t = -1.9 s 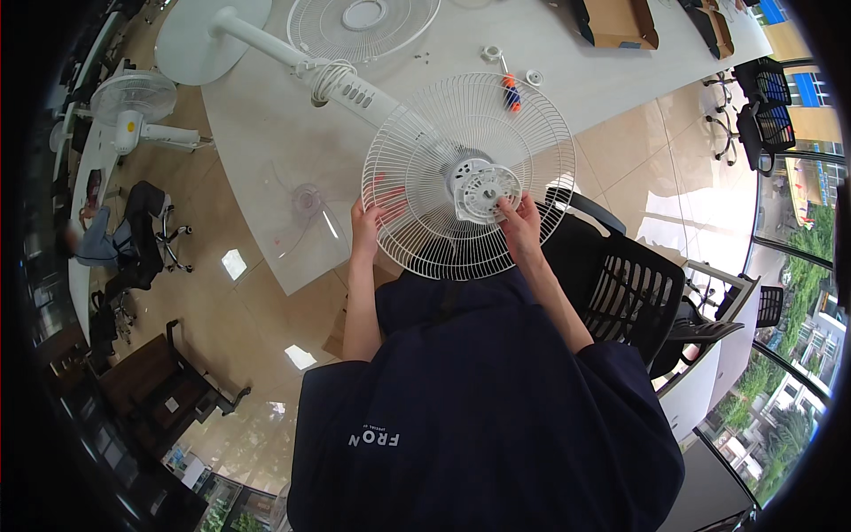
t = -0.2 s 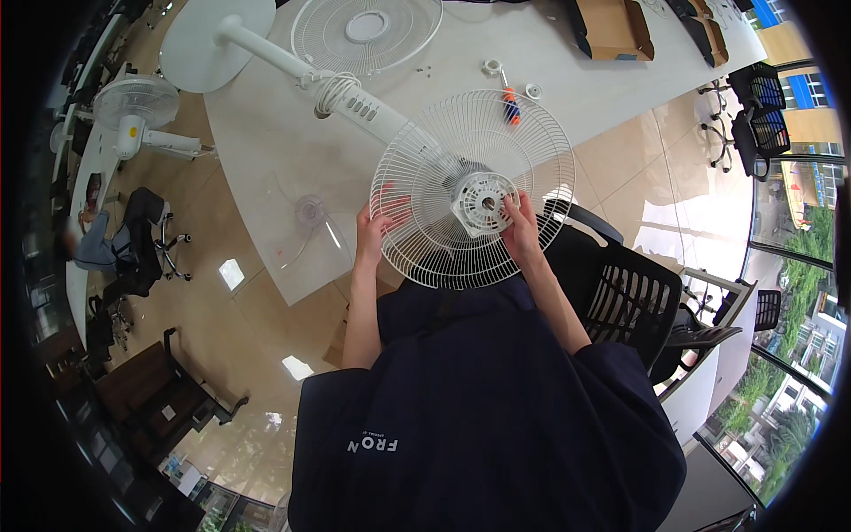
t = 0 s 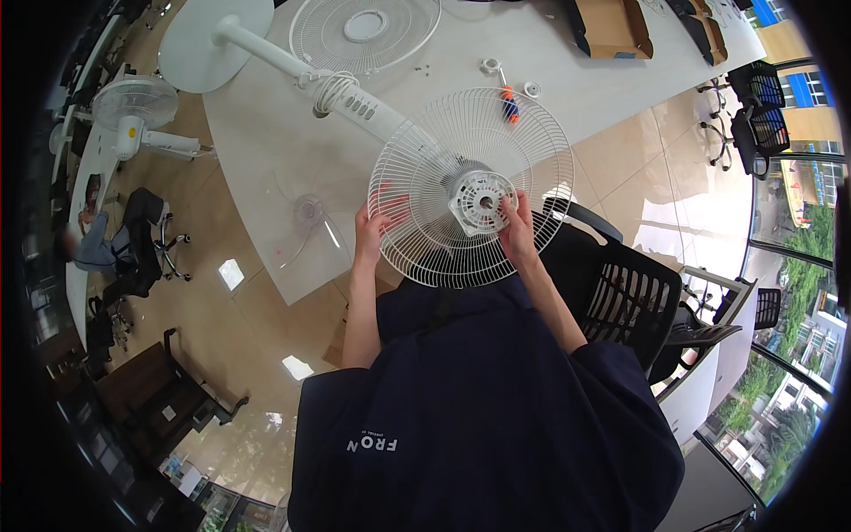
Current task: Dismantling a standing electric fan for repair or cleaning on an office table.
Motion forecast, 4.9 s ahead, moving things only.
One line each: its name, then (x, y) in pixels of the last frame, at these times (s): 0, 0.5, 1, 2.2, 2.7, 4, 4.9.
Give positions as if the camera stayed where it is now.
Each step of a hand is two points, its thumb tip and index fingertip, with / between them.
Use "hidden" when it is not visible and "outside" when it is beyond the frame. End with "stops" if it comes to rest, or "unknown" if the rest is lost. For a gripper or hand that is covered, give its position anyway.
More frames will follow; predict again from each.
white wire rear fan grille: (471, 189) (471, 189) (474, 187) (492, 188) (487, 199) (367, 139) (338, 180)
white slotted plastic motor cover: (484, 202) (484, 201) (537, 213) (562, 198) (560, 204) (513, 139) (452, 135)
left hand: (386, 218)/(390, 192) (386, 220)/(391, 190) (388, 216)/(395, 190) (410, 223)/(415, 193) (402, 243)/(406, 207) (266, 255)/(290, 217) (229, 253)/(231, 210)
right hand: (507, 200)/(506, 194) (504, 189)/(501, 185) (549, 192)/(540, 185) (580, 187)/(571, 187) (580, 194)/(570, 193) (547, 109)/(507, 94) (472, 125)/(463, 104)

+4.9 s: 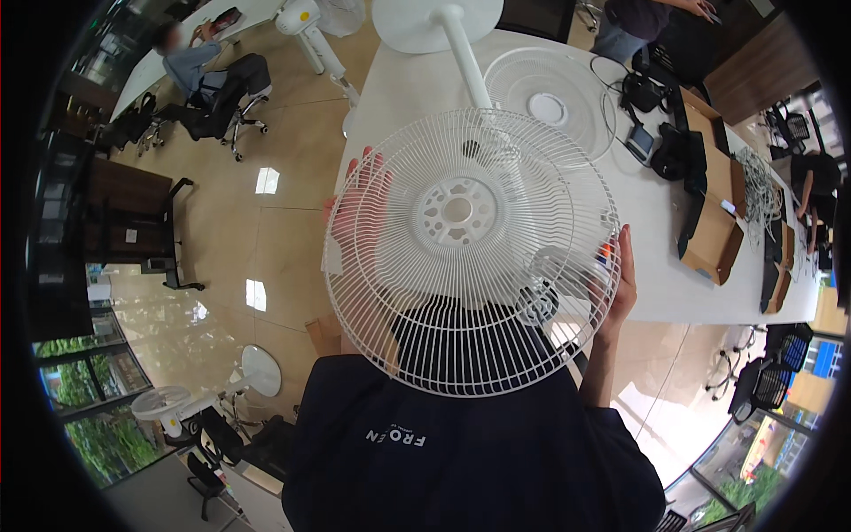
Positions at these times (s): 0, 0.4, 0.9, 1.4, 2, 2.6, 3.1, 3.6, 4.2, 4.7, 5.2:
white wire rear fan grille: (465, 233) (437, 255) (435, 256) (493, 207) (479, 212) (457, 190) (368, 163) (342, 170) (395, 191) (411, 183) (422, 180)
white slotted plastic motor cover: (569, 273) (538, 291) (549, 277) (584, 252) (590, 266) (579, 269) (598, 283) (581, 271) (553, 278) (559, 275) (552, 271)
left hand: (320, 197)/(350, 166) (336, 197)/(370, 174) (320, 212)/(351, 189) (379, 219)/(380, 190) (365, 244)/(399, 208) (358, 247)/(386, 207) (288, 242)/(302, 198) (292, 228)/(295, 200) (346, 238)/(355, 217) (365, 230)/(368, 210) (377, 232)/(367, 224)
right hand: (588, 279)/(592, 256) (539, 296)/(547, 271) (543, 295)/(552, 272) (604, 255)/(601, 252) (627, 268)/(616, 257) (623, 265)/(604, 241) (619, 286)/(612, 271) (599, 269)/(589, 256) (570, 276)/(566, 267) (576, 283)/(576, 274) (569, 286)/(560, 267)

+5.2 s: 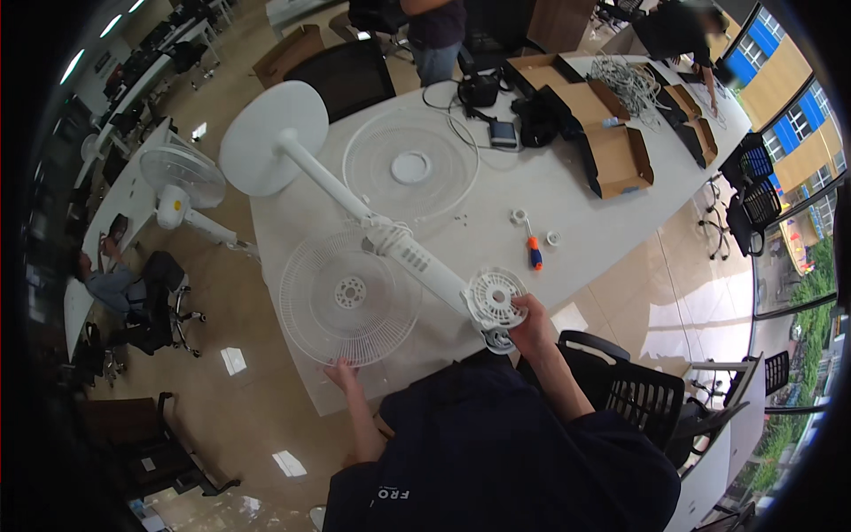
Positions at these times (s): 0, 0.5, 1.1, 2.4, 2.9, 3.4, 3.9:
white slotted plastic motor cover: (496, 298) (486, 294) (492, 293) (477, 317) (481, 327) (478, 321) (468, 327)
left hand: (343, 359)/(332, 356) (351, 322)/(349, 313) unknown
right hand: (517, 299)/(500, 289) (504, 290)/(487, 280) (511, 294)/(491, 283) (521, 297)/(485, 294) (526, 293)/(481, 298) (529, 291)/(480, 292) (484, 327)/(482, 287)

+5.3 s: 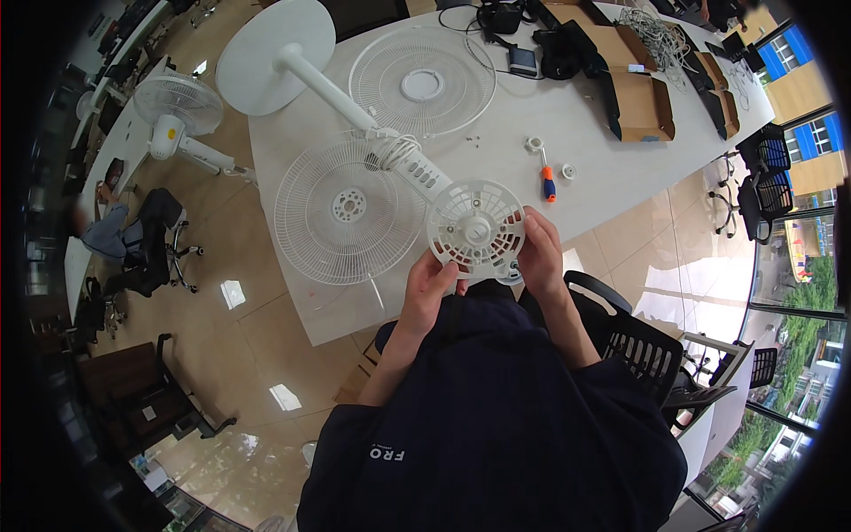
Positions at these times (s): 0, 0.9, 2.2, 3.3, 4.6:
white slotted plastic motor cover: (476, 230) (471, 227) (457, 252) (466, 258) (469, 205)
white plastic lock nut: (533, 144) (533, 144) (533, 144) (533, 144) (507, 163)
left hand: (452, 263)/(463, 254) (451, 261)/(458, 253) (450, 263)/(444, 232) (453, 272)/(452, 248) (474, 236)/(456, 209)
right hand: (529, 216)/(510, 228) (518, 221)/(507, 230) (507, 220)/(493, 208) (480, 244)/(469, 234) (511, 171)/(508, 156)

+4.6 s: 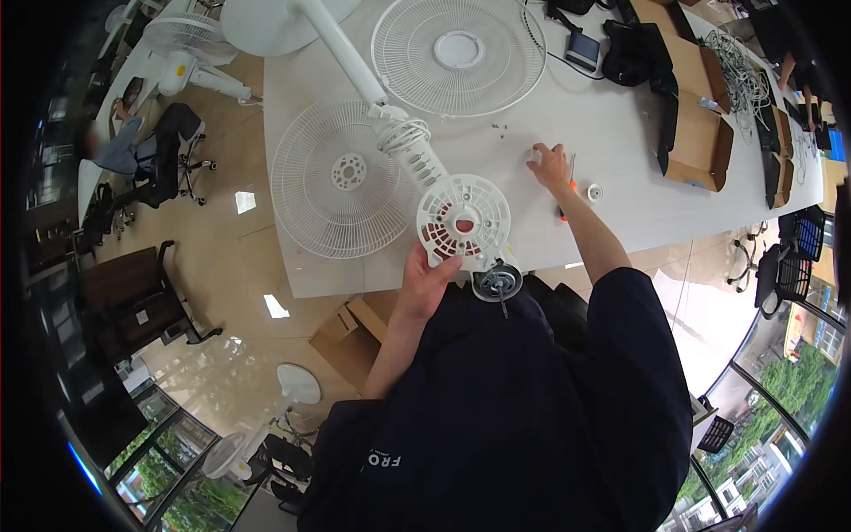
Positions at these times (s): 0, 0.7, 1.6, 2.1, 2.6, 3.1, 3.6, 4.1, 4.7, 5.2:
white wire rear fan grille: (348, 174) (348, 174) (348, 174) (348, 174) (348, 174) (348, 174) (357, 162) (316, 191) (339, 242) (362, 234)
white slotted plastic motor cover: (463, 222) (473, 255) (466, 288) (463, 279) (457, 287) (473, 300) (471, 291) (450, 264) (366, 243) (371, 244)
white plastic lock nut: (536, 156) (523, 171) stops
left hand: (456, 260)/(448, 222) (457, 255)/(459, 229) (430, 324)/(440, 290) (423, 301)/(432, 270) (459, 340)/(457, 300) (319, 227)/(294, 230) (335, 224)/(333, 209) (297, 257)/(296, 240) (285, 319)/(288, 274) (292, 320)/(297, 269)
right hand: (537, 165)/(539, 148) (494, 253)/(495, 228) (488, 287)/(498, 251) (485, 289)/(508, 243) (445, 337)/(474, 228) (514, 349)/(473, 234) (514, 335)/(464, 230) (481, 302)/(452, 214) (386, 279)/(357, 205) (390, 283)/(371, 212)

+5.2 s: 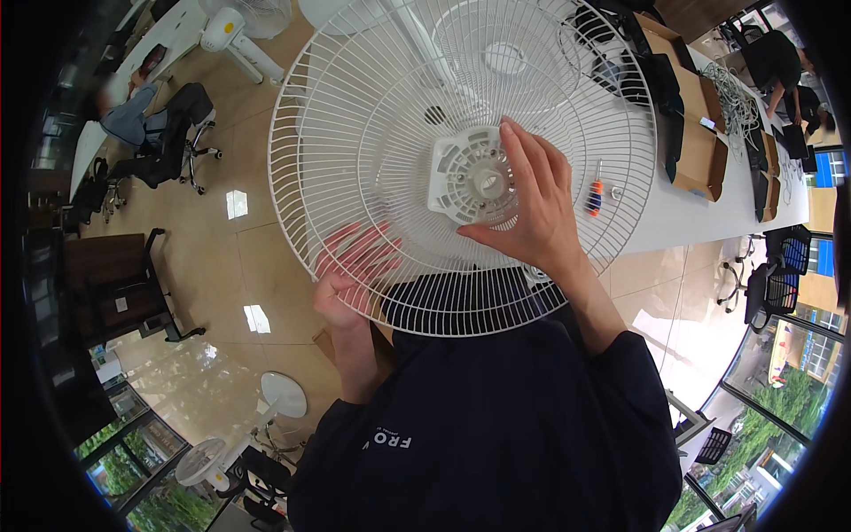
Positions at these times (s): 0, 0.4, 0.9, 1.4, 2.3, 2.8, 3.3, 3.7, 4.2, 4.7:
white wire rear fan grille: (468, 166) (472, 170) (475, 164) (522, 127) (539, 149) (540, 158) (546, 157) (533, 151) (533, 150) (485, 132)
white slotted plastic motor cover: (479, 176) (488, 175) (563, 167) (640, 202) (553, 282) (538, 267) (535, 259) stops
left hand: (343, 278)/(354, 223) (349, 286)/(357, 228) (350, 280)/(360, 223) (305, 242)/(310, 196) (314, 209)/(317, 169) (313, 203)/(320, 160) (320, 202)/(324, 160) (313, 198)/(319, 158) (315, 194)/(322, 156) (285, 193)/(290, 155)
right hand: (476, 230)/(505, 131) (478, 222)/(519, 132) (532, 226)/(612, 127) (655, 233)/(647, 190) (527, 295)/(587, 278) (513, 278)/(569, 265) (514, 272)/(565, 257) stops

